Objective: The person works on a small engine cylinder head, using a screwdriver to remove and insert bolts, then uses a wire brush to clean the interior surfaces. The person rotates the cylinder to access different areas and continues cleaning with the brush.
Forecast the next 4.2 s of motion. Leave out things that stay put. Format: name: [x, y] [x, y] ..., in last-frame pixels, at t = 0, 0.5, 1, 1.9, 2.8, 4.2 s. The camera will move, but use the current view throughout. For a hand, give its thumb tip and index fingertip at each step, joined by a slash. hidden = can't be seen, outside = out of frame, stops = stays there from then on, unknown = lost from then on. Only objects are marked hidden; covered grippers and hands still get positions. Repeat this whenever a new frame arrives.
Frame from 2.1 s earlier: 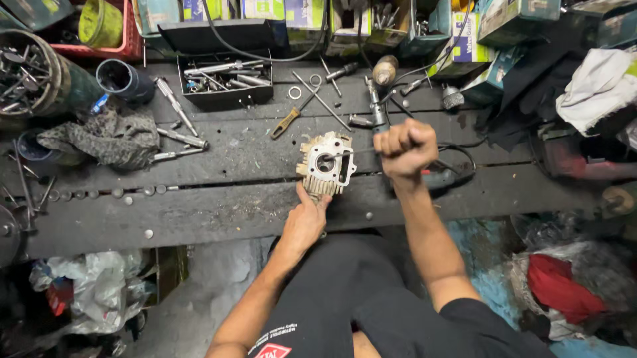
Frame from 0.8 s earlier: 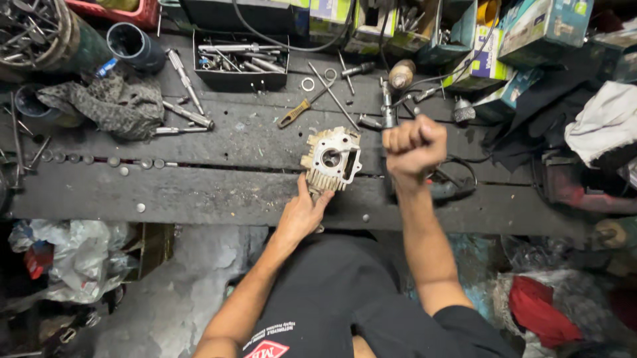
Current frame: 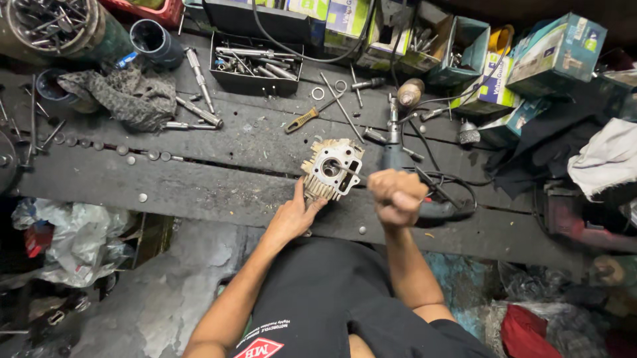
long green-handled screwdriver: [360, 177] [373, 169] [374, 163] [350, 218] [341, 173] hidden
left hand: [322, 200]/[301, 175] [323, 204]/[300, 175] [327, 210]/[309, 172] [334, 216]/[321, 180] [324, 210]/[339, 195] [330, 207]/[339, 191]
right hand: [402, 195]/[402, 202] [424, 169]/[418, 180] [415, 150]/[404, 163] [347, 239]/[344, 248] [316, 206]/[310, 208] [312, 194]/[303, 196]

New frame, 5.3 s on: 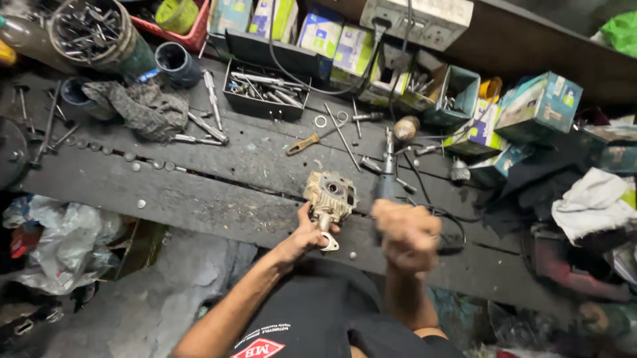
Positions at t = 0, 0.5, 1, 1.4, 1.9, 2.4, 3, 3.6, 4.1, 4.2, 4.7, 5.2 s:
finned metal engine cylinder head: [329, 196] [328, 215] [335, 210] [338, 213] [341, 210] [342, 210] [342, 210] [345, 204] [344, 207] stops
long green-handled screwdriver: hidden [379, 206] [379, 193] [387, 206] [393, 219] [395, 222] [394, 224] [397, 216] [395, 203] [396, 198] [375, 220] [383, 205]
left hand: [324, 240]/[314, 200] [316, 243]/[300, 221] [332, 234]/[305, 223] [334, 233]/[307, 222] [340, 231]/[312, 217] [342, 230]/[313, 218] [342, 230]/[314, 220] [344, 227]/[315, 215] stops
right hand: [410, 234]/[408, 242] [431, 202]/[418, 213] [439, 163]/[422, 184] [453, 190]/[431, 202] [459, 215]/[440, 234] [461, 218]/[441, 235] [456, 223]/[438, 238] [459, 217]/[440, 233] [452, 180]/[441, 202] [450, 177]/[440, 199] [401, 247]/[405, 259] [436, 184]/[429, 206]

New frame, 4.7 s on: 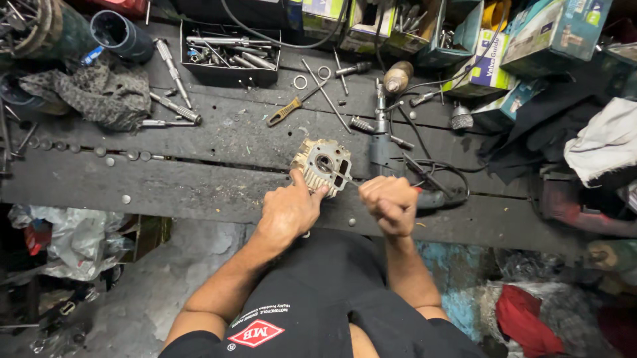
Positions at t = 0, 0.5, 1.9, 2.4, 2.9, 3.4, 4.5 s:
finned metal engine cylinder head: [322, 167] [322, 168] [310, 186] [308, 195] [307, 193] [314, 199] [314, 207]
long green-handled screwdriver: [352, 181] [363, 160] [386, 197] [387, 191] [365, 176] [313, 142] [316, 159]
left hand: [325, 189]/[293, 179] [323, 187]/[292, 176] [300, 212]/[273, 191] [295, 216]/[278, 196] [298, 211]/[277, 195] [303, 221]/[282, 199] [302, 236]/[282, 205]
right hand: [382, 208]/[388, 218] [420, 131]/[415, 156] [459, 198]/[442, 213] [458, 212]/[454, 212] [419, 208]/[419, 203] [344, 153]/[351, 161] [372, 164]/[349, 193]

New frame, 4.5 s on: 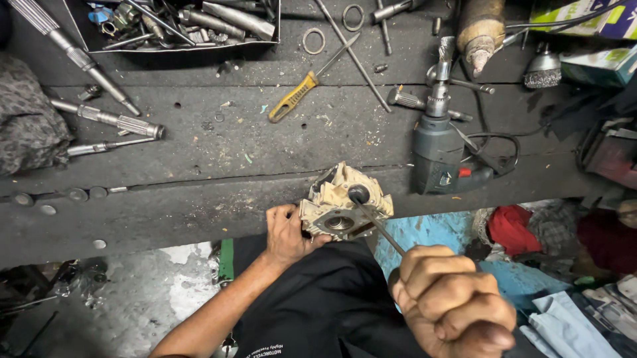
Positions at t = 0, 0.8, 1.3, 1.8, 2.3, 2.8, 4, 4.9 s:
long green-handled screwdriver: [392, 242] [411, 242] [408, 245] [406, 248] [401, 233] [406, 237] [412, 245] [388, 259]
left hand: [332, 239]/[306, 204] [333, 240]/[308, 205] [334, 240]/[306, 203] [333, 241]/[305, 204] [334, 237]/[307, 203] [336, 238]/[307, 201] [337, 238]/[307, 201] [331, 221]/[305, 193]
right hand: [521, 341]/[454, 326] [557, 319]/[483, 311] unknown

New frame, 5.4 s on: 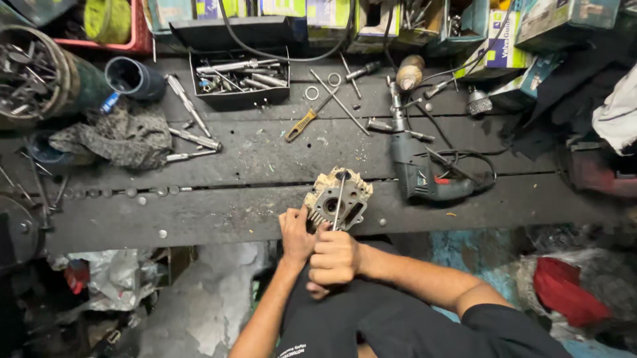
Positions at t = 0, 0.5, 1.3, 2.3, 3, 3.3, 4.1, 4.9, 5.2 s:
finned metal engine cylinder head: [337, 200] [338, 211] [338, 210] [408, 243] [388, 233] [389, 232] [392, 234] [394, 225] [396, 225]
long green-handled screwdriver: [335, 223] [380, 147] [415, 191] [481, 201] [482, 265] [442, 244] [434, 252] [474, 263] [491, 271]
dark ring gasket: [342, 176] [363, 168] [384, 166] stops
left hand: [326, 223]/[307, 203] [323, 227]/[305, 204] [368, 230]/[367, 182] [394, 279]/[382, 210] [388, 262]/[382, 188] [387, 254]/[383, 188] [386, 253]/[389, 192] [394, 249]/[388, 188] [394, 247]/[386, 186]
right hand: [308, 275]/[324, 266] [397, 98]/[392, 111] [446, 195]/[441, 201] [584, 244]/[577, 208] outside/[600, 336] [601, 332]/[537, 304] [562, 333]/[528, 311] [561, 326]/[532, 304] [560, 337]/[545, 317]

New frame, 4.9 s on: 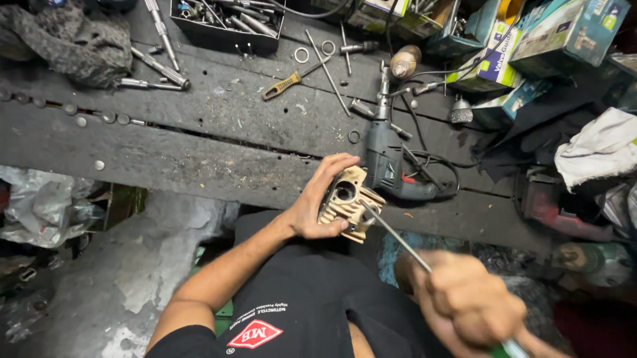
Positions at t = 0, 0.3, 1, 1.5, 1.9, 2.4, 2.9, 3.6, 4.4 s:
finned metal engine cylinder head: [349, 204] [351, 204] [350, 209] [350, 221] [344, 224] [333, 203] [312, 190] [315, 197] [326, 201]
long green-handled screwdriver: [418, 259] [433, 269] [441, 262] [402, 230] [398, 249] [372, 221] [401, 241] [375, 221] [372, 212]
left hand: [343, 229]/[352, 163] [343, 226]/[351, 161] [343, 235]/[357, 170] [343, 242]/[363, 180] [338, 245]/[365, 186] [336, 224]/[345, 169] [314, 198]/[317, 159] [318, 201]/[316, 158] [326, 205]/[326, 159]
right hand: [485, 336]/[462, 310] [480, 347]/[471, 324] [529, 343]/[491, 312] [504, 289]/[451, 265] [474, 292]/[435, 275] [477, 315]/[436, 283] [517, 321]/[458, 298] [505, 303]/[442, 271] [505, 297]/[442, 269]

